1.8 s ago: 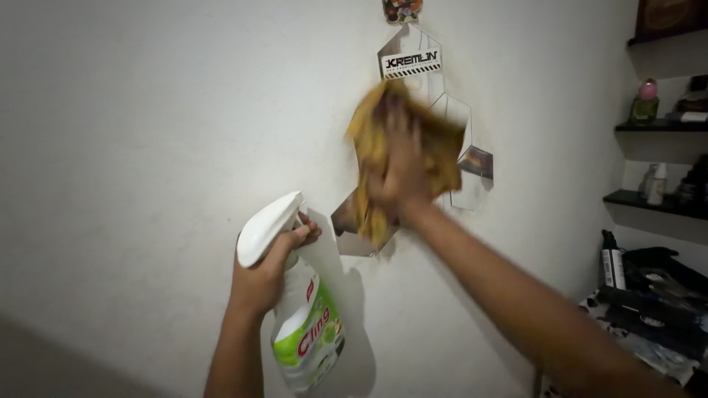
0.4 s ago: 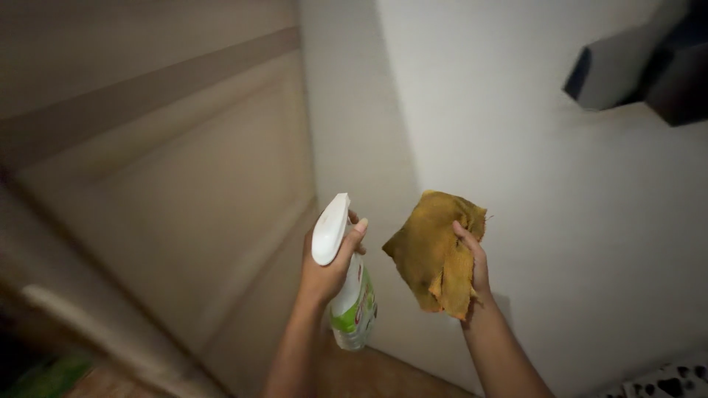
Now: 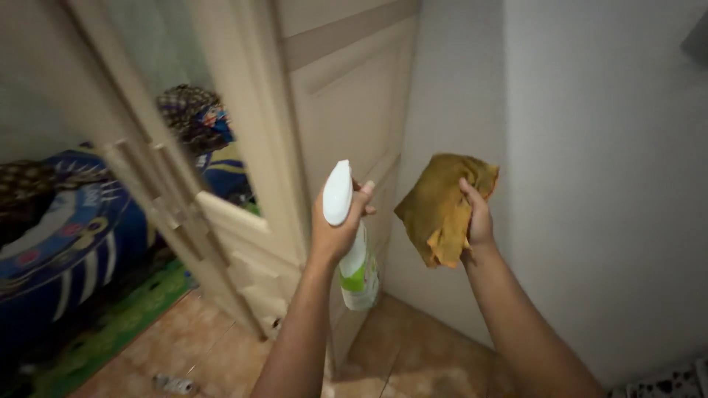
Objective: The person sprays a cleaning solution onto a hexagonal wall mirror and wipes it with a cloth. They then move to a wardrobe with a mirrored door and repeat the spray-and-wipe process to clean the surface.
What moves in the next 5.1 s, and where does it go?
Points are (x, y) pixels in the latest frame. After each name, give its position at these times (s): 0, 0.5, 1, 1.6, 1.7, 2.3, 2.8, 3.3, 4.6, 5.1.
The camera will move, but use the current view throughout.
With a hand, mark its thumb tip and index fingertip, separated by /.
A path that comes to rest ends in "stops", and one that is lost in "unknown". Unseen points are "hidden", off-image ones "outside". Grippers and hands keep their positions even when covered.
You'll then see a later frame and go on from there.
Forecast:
white spray bottle with green label: (351, 238) (142, 323) outside outside outside outside outside outside outside outside
mustard yellow cloth: (445, 206) (283, 244) (139, 289) outside outside outside outside (3, 141) (178, 214) (156, 135)
left hand: (368, 188)/(362, 188) (150, 259)/(145, 254) outside outside outside outside outside outside outside outside
right hand: (463, 179)/(441, 168) (287, 217)/(272, 207) (135, 256)/(121, 255) outside outside outside outside outside/(11, 116) (167, 204)/(194, 199) (125, 105)/(178, 110)

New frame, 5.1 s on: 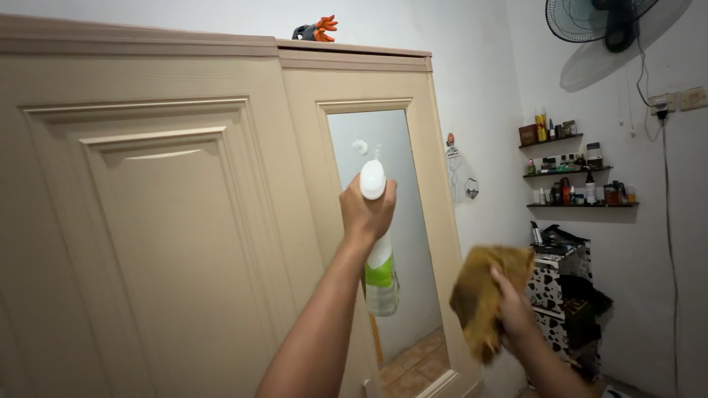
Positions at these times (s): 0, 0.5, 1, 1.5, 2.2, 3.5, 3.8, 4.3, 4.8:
white spray bottle with green label: (377, 240) (359, 234) (342, 211) (343, 214) (344, 218) (328, 197) (325, 200) (333, 207) (327, 207)
mustard yellow cloth: (488, 296) (449, 195) (424, 170) (376, 148) (380, 156) (385, 148) (383, 186) (379, 160) (388, 154)
left hand: (388, 181)/(380, 190) (372, 180)/(367, 181) (356, 166)/(346, 161) (353, 170)/(345, 165) (356, 174)/(347, 167) (337, 148)/(324, 133) (332, 149)/(323, 134) (340, 158)/(324, 133) (334, 161)/(321, 143)
right hand: (495, 271)/(482, 271) (451, 176)/(435, 178) (410, 162)/(408, 159) (340, 139)/(360, 106) (346, 146)/(368, 114) (356, 139)/(374, 110) (361, 179)/(364, 150) (349, 161)/(358, 132) (367, 142)/(380, 121)

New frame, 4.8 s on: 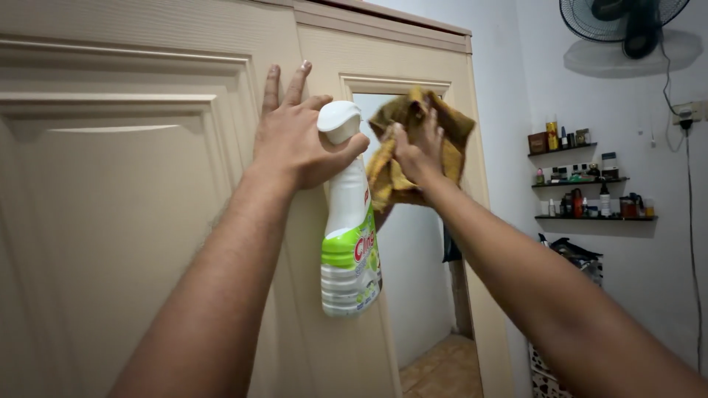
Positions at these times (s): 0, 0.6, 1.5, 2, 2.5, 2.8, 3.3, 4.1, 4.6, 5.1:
white spray bottle with green label: (348, 210) (342, 214) (351, 220) (350, 225) (344, 221) (346, 224) (343, 222) (368, 249) stops
mustard yellow cloth: (421, 145) (429, 159) (443, 143) (416, 149) (413, 169) (429, 174) (409, 225) (413, 232) (424, 177) (433, 144)
left hand: (362, 144)/(342, 120) (358, 148)/(326, 106) (366, 159)/(338, 112) (365, 161)/(340, 115) (360, 161)/(338, 123) (361, 163)/(340, 124) (359, 164)/(340, 130) (377, 192)/(364, 161) (375, 191)/(365, 159) (372, 188)/(362, 156)
right hand: (395, 128)/(413, 103) (406, 151)/(423, 115) (417, 130)/(429, 103) (387, 141)/(400, 99) (374, 173)/(390, 129) (400, 168)/(410, 131) (373, 222)/(374, 182) (381, 234)/(377, 198) (386, 178)/(407, 135) (408, 140)/(428, 96)

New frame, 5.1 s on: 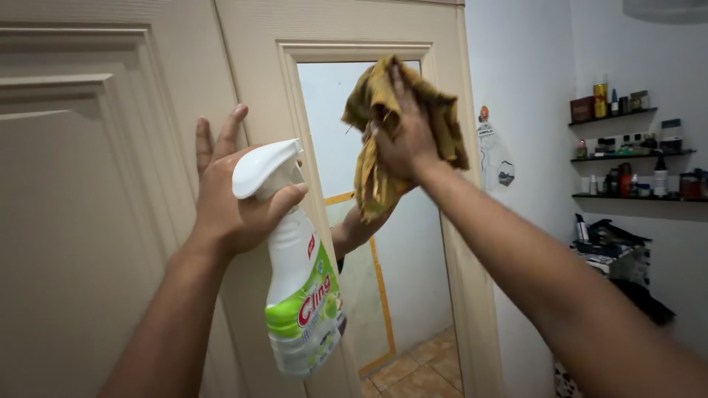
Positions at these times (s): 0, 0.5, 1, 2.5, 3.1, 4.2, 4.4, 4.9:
white spray bottle with green label: (295, 259) (298, 261) (296, 271) (292, 273) (289, 265) (291, 262) (320, 291) (383, 357)
mustard yellow cloth: (404, 128) (421, 222) (407, 160) (363, 139) (366, 139) (375, 276) (394, 190) (429, 268)
left hand: (301, 191)/(294, 151) (306, 194)/(292, 156) (309, 204)/(298, 166) (303, 202)/(300, 167) (298, 200)/(301, 173) (303, 194)/(299, 170) (329, 230)/(327, 216) (396, 297)/(381, 289)
right hand: (374, 124)/(395, 70) (395, 218)/(411, 173) (378, 157)/(396, 114) (312, 150)/(322, 92) (320, 136)/(339, 84) (338, 277)/(341, 230) (361, 189)/(379, 143) (431, 261)/(430, 242)

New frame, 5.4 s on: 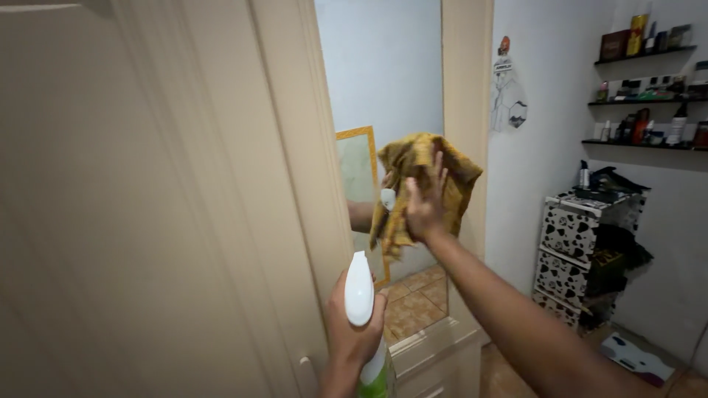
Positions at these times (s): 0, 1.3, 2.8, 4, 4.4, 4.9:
white spray bottle with green label: (367, 337) (330, 341) (343, 379) outside outside outside
mustard yellow cloth: (428, 188) (404, 181) (390, 296) (390, 291) (411, 311) (392, 338)
left hand: (383, 292)/(370, 275) (341, 297)/(332, 265) (356, 341)/(340, 295) outside/(361, 393) outside/(363, 388) outside/(363, 374)
right hand: (414, 177)/(426, 163) (367, 185)/(395, 146) (354, 308)/(374, 262) (359, 286)/(383, 254) (392, 311)/(412, 276) (366, 345)/(373, 311)

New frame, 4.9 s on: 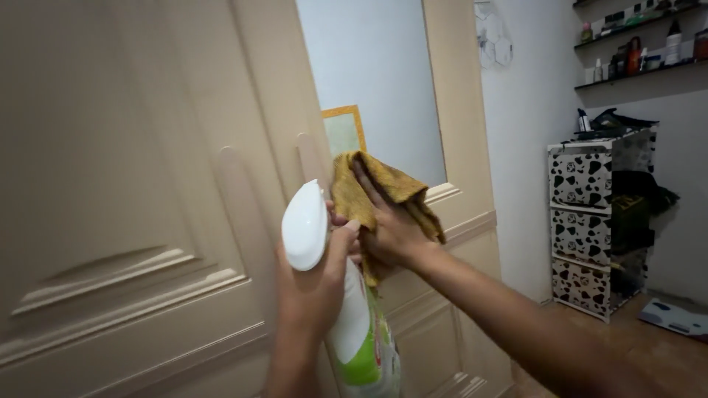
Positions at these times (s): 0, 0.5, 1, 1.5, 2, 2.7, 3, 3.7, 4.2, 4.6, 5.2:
white spray bottle with green label: (343, 295) (350, 289) (358, 282) (367, 277) (364, 276) (317, 204) (297, 137) (241, 38) (279, 11) (322, 53) (259, 1)
mustard yellow cloth: (384, 208) (390, 215) (425, 200) (426, 197) (440, 139) (397, 109) (374, 139) (345, 70) (391, 77) (457, 82) (360, 44)
left hand: (349, 231)/(336, 208) (356, 227)/(346, 206) (367, 228)/(359, 210) (375, 222)/(365, 206) (374, 217)/(361, 207) (343, 145)/(330, 132) (319, 82)/(313, 77) outside outside outside outside
right hand: (350, 221)/(355, 172) (354, 221)/(344, 189) (400, 200)/(405, 165) (399, 200)/(411, 153) (405, 132)/(432, 83) (365, 107)/(398, 62) (335, 149)/(342, 107) (315, 71)/(328, 40) (379, 74)/(393, 44) (467, 48)/(446, 58) (338, 37)/outside

